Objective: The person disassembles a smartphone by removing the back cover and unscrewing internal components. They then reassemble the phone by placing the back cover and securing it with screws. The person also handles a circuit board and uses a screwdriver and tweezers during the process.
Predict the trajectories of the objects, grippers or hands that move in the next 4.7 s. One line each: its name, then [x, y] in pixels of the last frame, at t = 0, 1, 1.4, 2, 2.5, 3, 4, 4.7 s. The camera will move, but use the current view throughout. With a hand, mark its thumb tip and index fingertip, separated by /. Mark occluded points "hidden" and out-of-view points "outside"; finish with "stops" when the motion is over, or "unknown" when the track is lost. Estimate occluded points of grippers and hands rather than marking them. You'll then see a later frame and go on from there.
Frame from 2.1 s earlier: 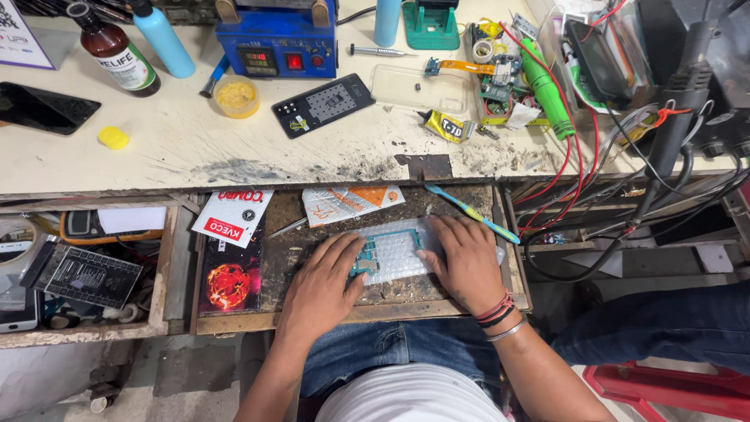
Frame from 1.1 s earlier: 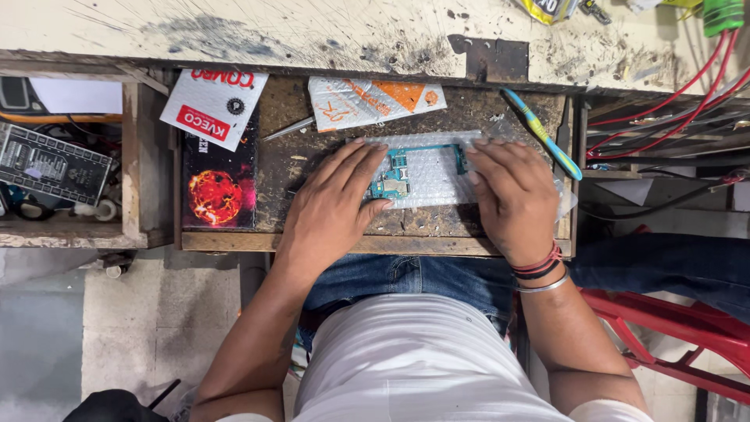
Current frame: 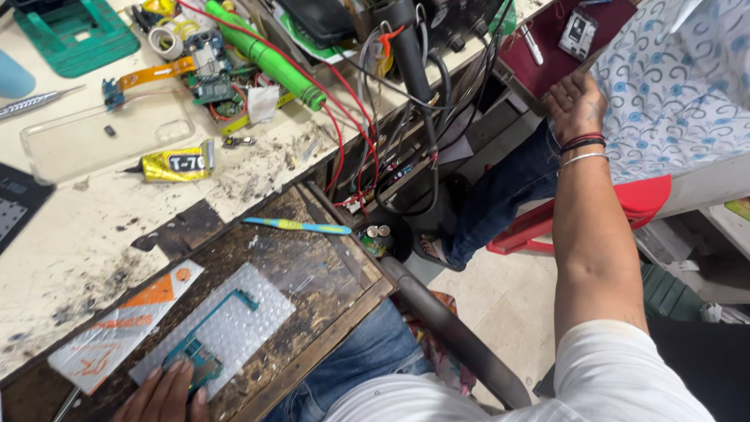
silver phone body with exposed midframe: [578, 34] [570, 1] [586, 32] [622, 98] [255, 331] [196, 302] [209, 302] [200, 315]
left hand: [201, 384]/[188, 364] outside [479, 126]/[472, 108] [216, 399]/[181, 367] outside/[120, 387] [139, 364]/[150, 321] [141, 368]/[160, 328] [127, 372]/[154, 336]
right hand: [594, 42]/[569, 46] outside outside [644, 152]/[645, 135] [288, 311]/[276, 312] [243, 254]/[229, 232] [251, 253]/[240, 241] [234, 287]/[217, 255]

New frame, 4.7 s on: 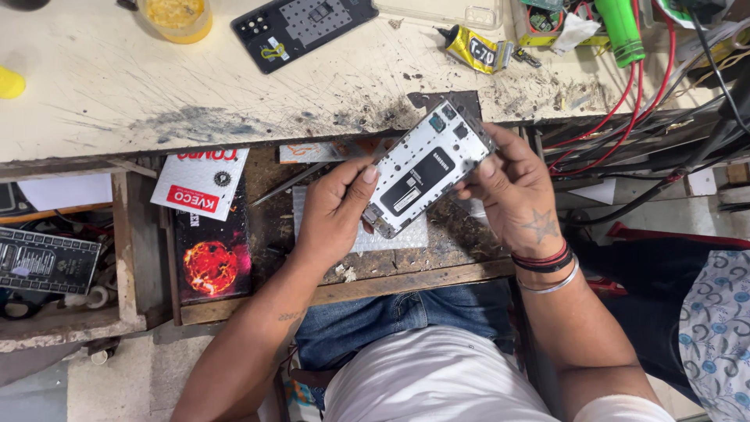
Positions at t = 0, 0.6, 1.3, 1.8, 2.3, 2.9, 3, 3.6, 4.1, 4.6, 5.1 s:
teal circuit board: [348, 201] [348, 201] [348, 201] [348, 201] [391, 224] [355, 166] [311, 122] [150, 97] [175, 111] stops
silver phone body with exposed midframe: [427, 169] [400, 195] [424, 212] [455, 198] [463, 197] [458, 202] [457, 205] [446, 221] [421, 204] [421, 201] [435, 216]
left hand: [373, 173]/[388, 162] [370, 206]/[398, 187] [412, 239]/[421, 218] [404, 253]/[417, 200] [366, 218]/[388, 194] [320, 163]/[344, 141] [275, 122]/[298, 94] [269, 93]/[283, 71] [406, 205]/[399, 191] [389, 198]/[386, 187] [414, 235]/[382, 152]
right hand: [485, 162]/[481, 129] [469, 190]/[445, 183] [459, 192]/[435, 171] [480, 200]/[467, 166] [488, 194]/[480, 164] [484, 199]/[476, 170] [482, 200]/[473, 174] [473, 211]/[462, 190] [451, 202]/[446, 189] [456, 227]/[452, 204] [476, 210]/[467, 199]

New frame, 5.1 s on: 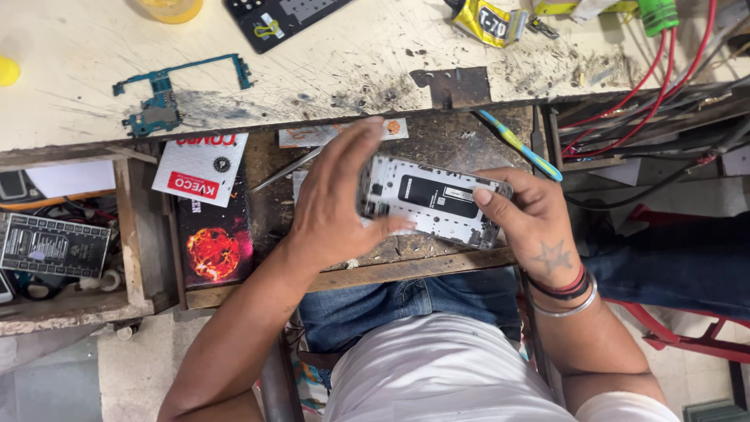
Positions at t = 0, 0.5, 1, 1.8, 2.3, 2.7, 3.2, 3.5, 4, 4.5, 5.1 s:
silver phone body with exposed midframe: [434, 202] [416, 196] [414, 192] [411, 189] [377, 193] [385, 203] [398, 217] [394, 220] [390, 205] stops
metal tweezers: [287, 169] [287, 169] [287, 169] [287, 169] [287, 169] [287, 169] [266, 173] [262, 174] [350, 59] [373, 48] [373, 48]
left hand: [411, 221]/[376, 136] [406, 237]/[411, 152] [400, 226]/[404, 151] [398, 222]/[401, 147] [376, 231]/[369, 160] [383, 240]/[379, 172] [398, 241]/[397, 178] [396, 244]/[391, 187] [390, 243]/[398, 177] [387, 237]/[396, 166] [389, 238]/[399, 165]
right hand: [477, 195]/[468, 183] [499, 181]/[488, 146] [488, 198]/[487, 173] [482, 200]/[477, 172] [494, 174]/[500, 158] [478, 126]/[482, 106] [306, 171]/[297, 163] [290, 169]/[294, 163] [371, 69]/[368, 52] outside outside

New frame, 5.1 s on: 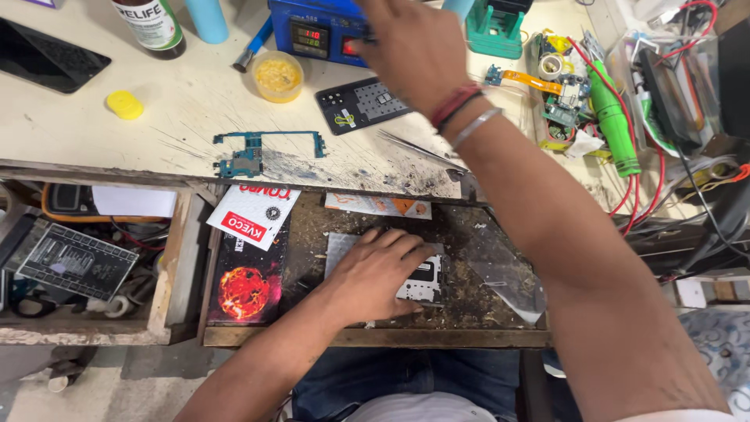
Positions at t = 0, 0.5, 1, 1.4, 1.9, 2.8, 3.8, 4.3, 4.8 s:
silver precision screwdriver: hidden hidden hidden [379, 81] [538, 304] [472, 262] [476, 278] [467, 277] [465, 277]
right hand: [360, 46]/[365, 4] [345, 35]/[341, 22] unknown

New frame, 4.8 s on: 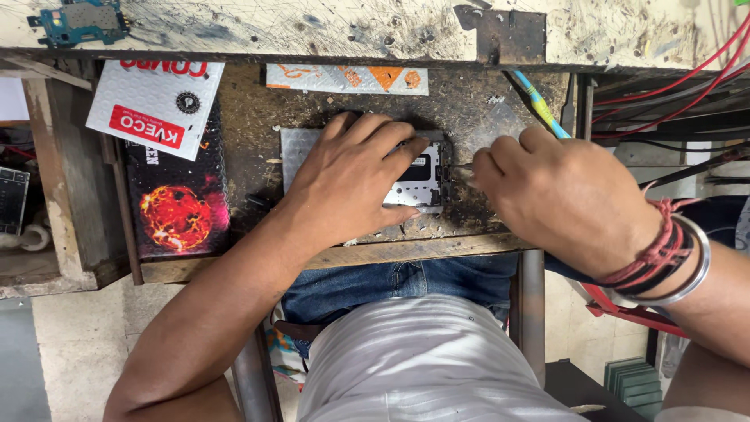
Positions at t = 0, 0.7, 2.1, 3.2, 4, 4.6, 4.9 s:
silver phone body with exposed midframe: [414, 173] [413, 174] [389, 136] [348, 140] [360, 147] [364, 152] [384, 142]
silver precision screwdriver: [466, 168] [489, 163] outside stops
left hand: [411, 215]/[423, 138] [410, 215]/[420, 139] [417, 180]/[378, 64] [389, 169]/[360, 76] [385, 172]/[375, 85] [394, 170]/[375, 84] [414, 165]/[372, 78]
right hand: [510, 188]/[497, 172] [519, 190]/[476, 166] [440, 171]/[454, 126] [706, 111]/[708, 101] [686, 89]/[701, 87] [684, 134]/[687, 123] [552, 167]/[548, 158]

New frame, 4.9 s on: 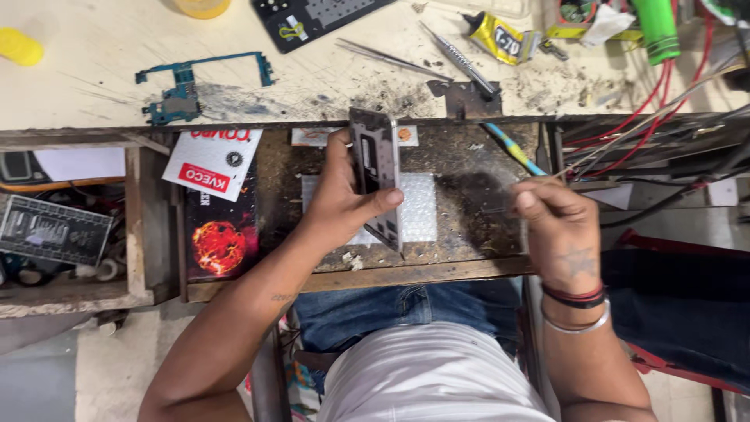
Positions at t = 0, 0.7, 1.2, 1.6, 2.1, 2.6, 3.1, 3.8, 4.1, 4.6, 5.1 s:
silver phone body with exposed midframe: [377, 178] [379, 180] [381, 183] [378, 178] [381, 179] [386, 187] [387, 186] [380, 183] [379, 184] [388, 195] [388, 190]
long thin wooden stick: [645, 123] [564, 140] [563, 141] [571, 139] [592, 120] [584, 118] [586, 120] [633, 122] [686, 135] hidden hidden
left hand: [400, 194]/[368, 132] [394, 187]/[368, 137] [398, 188]/[368, 141] [398, 185]/[362, 139] [400, 183]/[369, 142] [402, 192]/[379, 143] [407, 196]/[379, 146] [400, 191]/[370, 145] [398, 188]/[372, 142] [405, 199]/[378, 145] [400, 199]/[365, 141]
right hand: [523, 195]/[518, 188] [425, 191]/[439, 189] [427, 187]/[440, 187] [416, 188]/[430, 188] [449, 165]/[460, 163] [441, 158]/[450, 155] [435, 161]/[448, 162] [486, 162]/[498, 163] [688, 157]/[673, 149] [427, 182]/[421, 161] [425, 183]/[420, 164]

